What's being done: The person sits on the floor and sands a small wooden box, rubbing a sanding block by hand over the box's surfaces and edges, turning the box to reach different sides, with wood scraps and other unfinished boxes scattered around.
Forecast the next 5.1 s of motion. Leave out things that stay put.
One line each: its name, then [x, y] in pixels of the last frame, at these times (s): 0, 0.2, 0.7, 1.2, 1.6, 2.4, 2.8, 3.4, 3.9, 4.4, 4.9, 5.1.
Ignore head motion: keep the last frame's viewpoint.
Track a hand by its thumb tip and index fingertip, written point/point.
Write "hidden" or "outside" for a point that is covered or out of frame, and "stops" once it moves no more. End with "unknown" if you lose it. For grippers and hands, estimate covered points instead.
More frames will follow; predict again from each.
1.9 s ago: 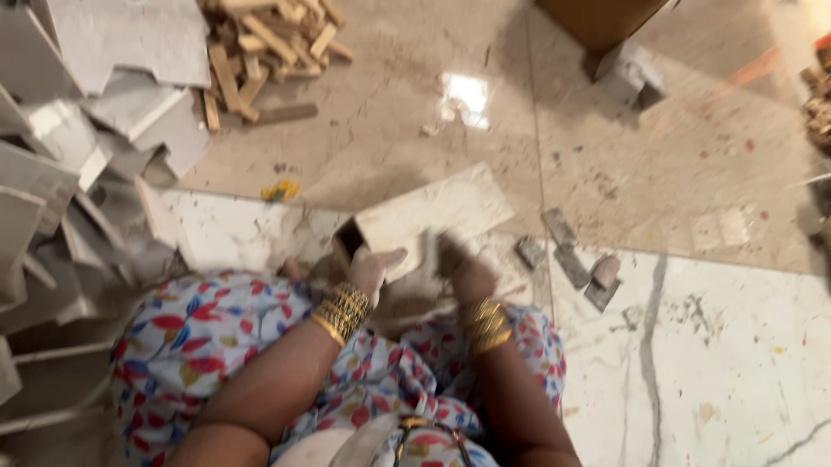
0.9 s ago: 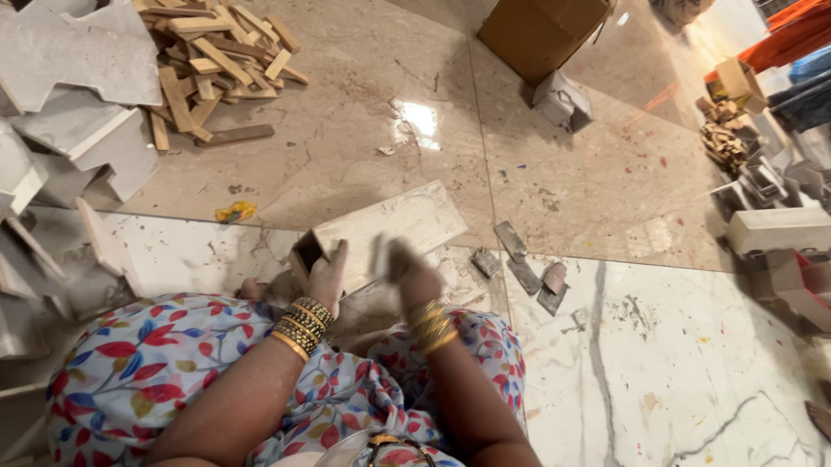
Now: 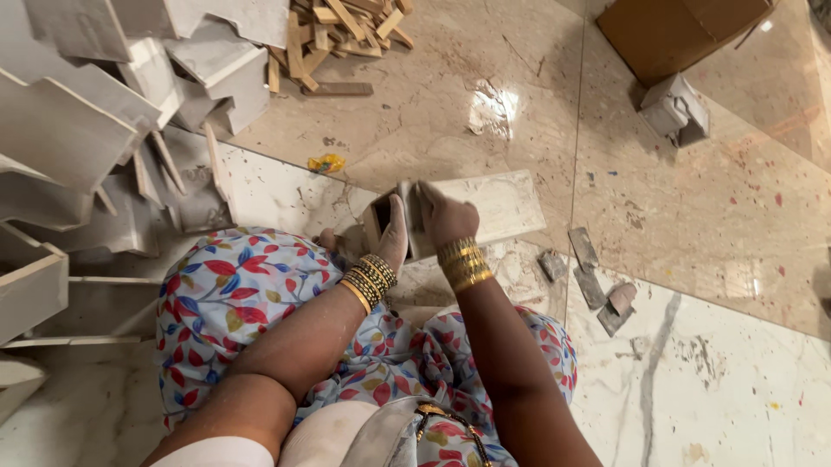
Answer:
pale wooden box: [460, 211] [461, 204] [452, 216] [443, 222] [448, 216] [455, 230] [444, 221] [436, 195] [440, 200] [455, 205] [462, 210] [463, 214]
gray folded sandpaper block: [413, 208] [409, 198] [447, 223] [471, 248] [468, 241] [524, 262] [520, 255] [509, 251] [499, 250] [493, 253] stops
left hand: [389, 194]/[406, 188] [399, 188]/[415, 186] [432, 211]/[437, 219] [416, 241]/[410, 243] [432, 238]/[424, 227] [461, 278]/[447, 266] [459, 276]/[444, 265] [427, 247]/[417, 246] [392, 194]/[357, 190] [411, 214]/[391, 190] [415, 245]/[409, 232] [419, 260]/[417, 242]
right hand: [420, 192]/[418, 182] [417, 187]/[417, 173] [473, 218]/[473, 205] [488, 247]/[480, 248] [485, 239]/[483, 231] [542, 262]/[537, 260] [535, 257]/[529, 252] [524, 252]/[514, 251] [514, 251]/[505, 247] [513, 252]/[503, 251] [513, 252]/[504, 248] [511, 249]/[507, 241]

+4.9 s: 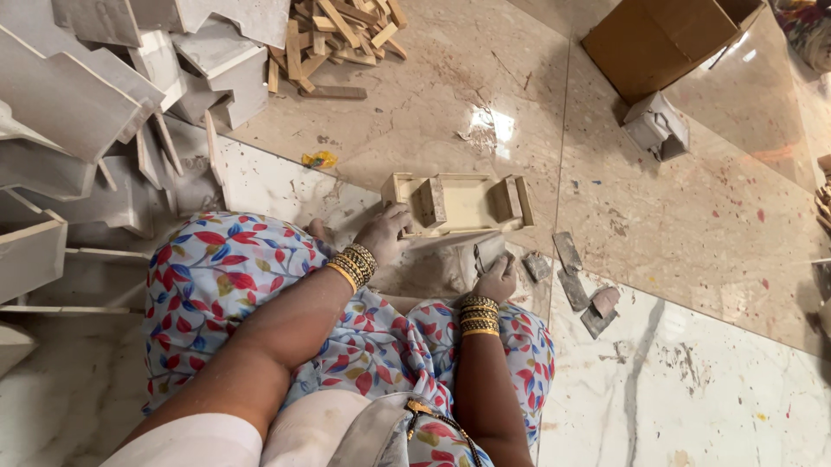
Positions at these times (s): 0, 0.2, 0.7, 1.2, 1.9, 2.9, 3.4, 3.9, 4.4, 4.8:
pale wooden box: [458, 208] [460, 212] [463, 216] [422, 181] [418, 184] [417, 181] [416, 181] stops
gray folded sandpaper block: [490, 253] [488, 251] [479, 246] [487, 222] [496, 252] [432, 265] [441, 263] [466, 252] stops
left hand: [412, 242]/[407, 229] [416, 257]/[414, 239] [410, 217]/[407, 203] [419, 242]/[420, 234] [420, 235]/[419, 234] [420, 268]/[432, 239] [429, 268]/[427, 252] [429, 274]/[422, 256] stops
right hand: [508, 251]/[500, 248] [506, 248]/[503, 241] [487, 240]/[487, 232] [496, 216]/[493, 209] [507, 257]/[505, 249] [450, 252]/[454, 246] [463, 252]/[462, 251] [476, 247]/[476, 246] [473, 255]/[473, 259] [469, 253]/[471, 254]

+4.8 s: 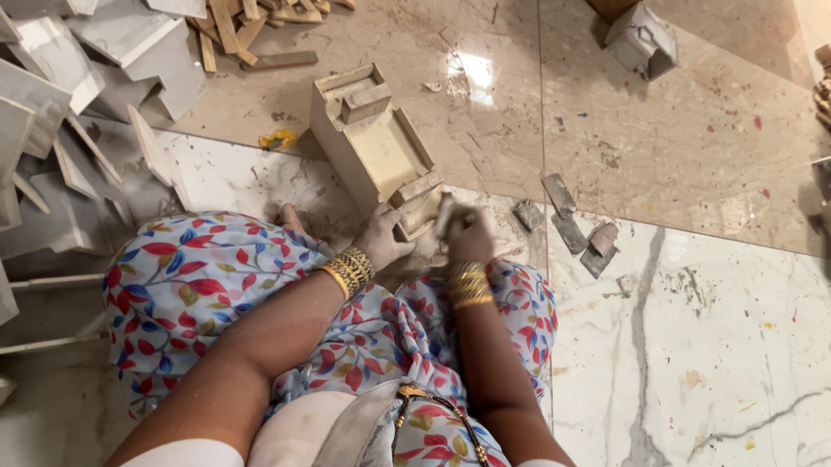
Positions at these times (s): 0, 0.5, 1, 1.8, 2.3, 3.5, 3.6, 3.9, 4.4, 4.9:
gray folded sandpaper block: [447, 217] [411, 242] [431, 228] [444, 214] [441, 214] [420, 233] [409, 240] [410, 234] [409, 233] [436, 211]
left hand: [413, 245]/[404, 229] [406, 239]/[410, 220] [408, 237]/[404, 218] [409, 241]/[403, 220] [408, 237]/[399, 219] [405, 233]/[405, 214] [406, 233]/[403, 216] [408, 230]/[404, 210] [407, 225]/[415, 194] [402, 235]/[391, 220]
right hand: [455, 215]/[458, 216] [433, 220]/[435, 213] [439, 219]/[443, 219] [444, 213]/[447, 212] [446, 213]/[447, 208] [430, 223]/[434, 216] [425, 221]/[427, 215] [429, 220]/[431, 211] [423, 220]/[423, 211] [442, 210]/[443, 205]

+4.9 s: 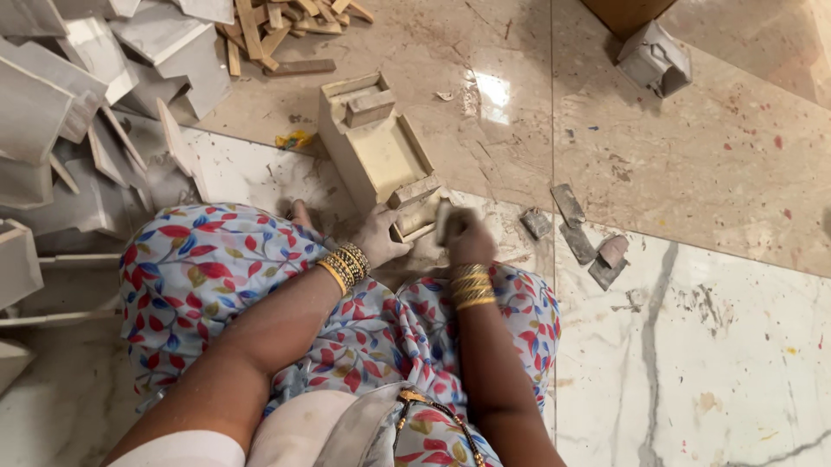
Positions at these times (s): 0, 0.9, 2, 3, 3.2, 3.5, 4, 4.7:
pale wooden box: [382, 154] [362, 151] [406, 173] [410, 182] stops
gray folded sandpaper block: [445, 222] [468, 226] [468, 222] [453, 209] [400, 239] [396, 238] [432, 219] [413, 228]
left hand: [411, 243]/[400, 228] [331, 230]/[341, 212] [397, 198]/[389, 180] [397, 201]/[386, 164] [399, 200]/[384, 166] [400, 202]/[384, 169] [398, 203]/[383, 171] [409, 205]/[387, 169]
right hand: [451, 221]/[452, 216] [481, 213]/[484, 213] [481, 211]/[485, 210] [454, 210]/[450, 205] [430, 218]/[431, 213] [427, 216]/[431, 209] [434, 214]/[433, 211] [420, 213]/[422, 210]

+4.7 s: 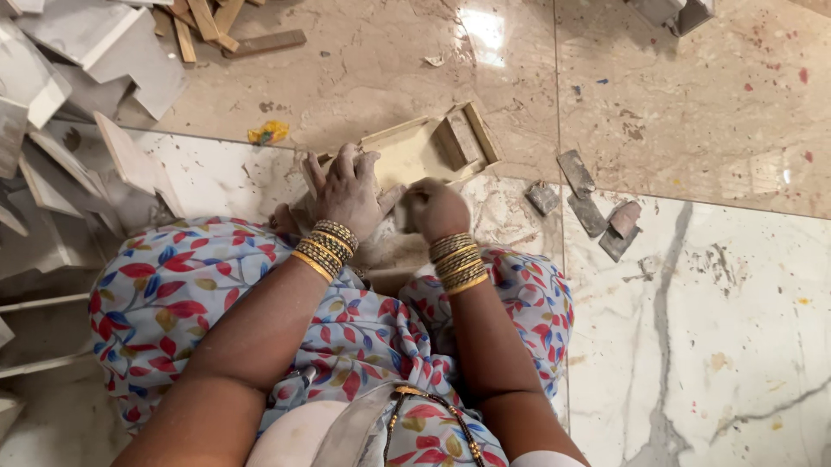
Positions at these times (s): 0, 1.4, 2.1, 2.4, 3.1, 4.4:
gray folded sandpaper block: [408, 210] [428, 186] [431, 195] [414, 203] [435, 187] [451, 185]
right hand: [414, 194]/[416, 190] [429, 209]/[426, 186] [445, 200]/[454, 185] [426, 204]/[425, 208] [444, 192]/[446, 194] [451, 195]/[447, 200]

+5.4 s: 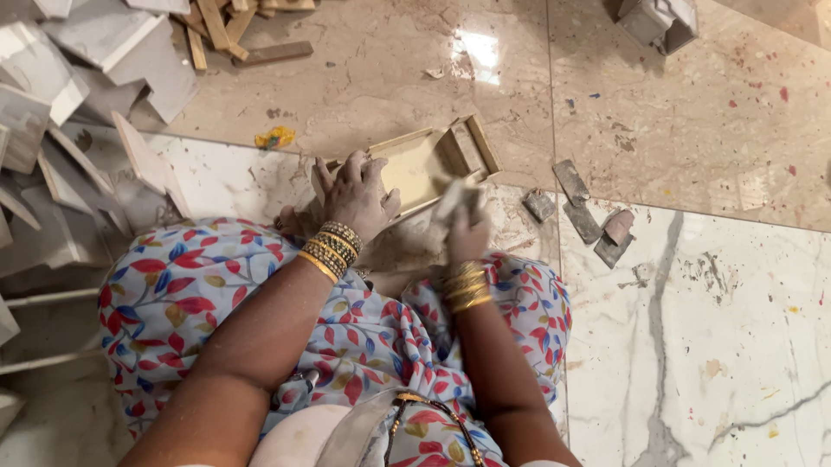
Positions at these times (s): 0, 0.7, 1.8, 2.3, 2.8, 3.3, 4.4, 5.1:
pale wooden box: [406, 173] [401, 181] [382, 154] [395, 160] [409, 184] [412, 184] stops
gray folded sandpaper block: [456, 201] [526, 205] [479, 202] [475, 208] [468, 212] [419, 229] [441, 212] [461, 205]
left hand: [395, 194]/[381, 159] [374, 184]/[358, 126] [409, 217]/[418, 193] [370, 188]/[370, 184] [394, 188]/[381, 158] [390, 189]/[385, 164] stops
right hand: [453, 209]/[461, 196] [532, 209]/[525, 214] [484, 209]/[483, 210] [481, 213]/[486, 208] [471, 211]/[480, 209] [443, 211]/[442, 208] [453, 202]/[454, 199] [467, 203]/[465, 211]

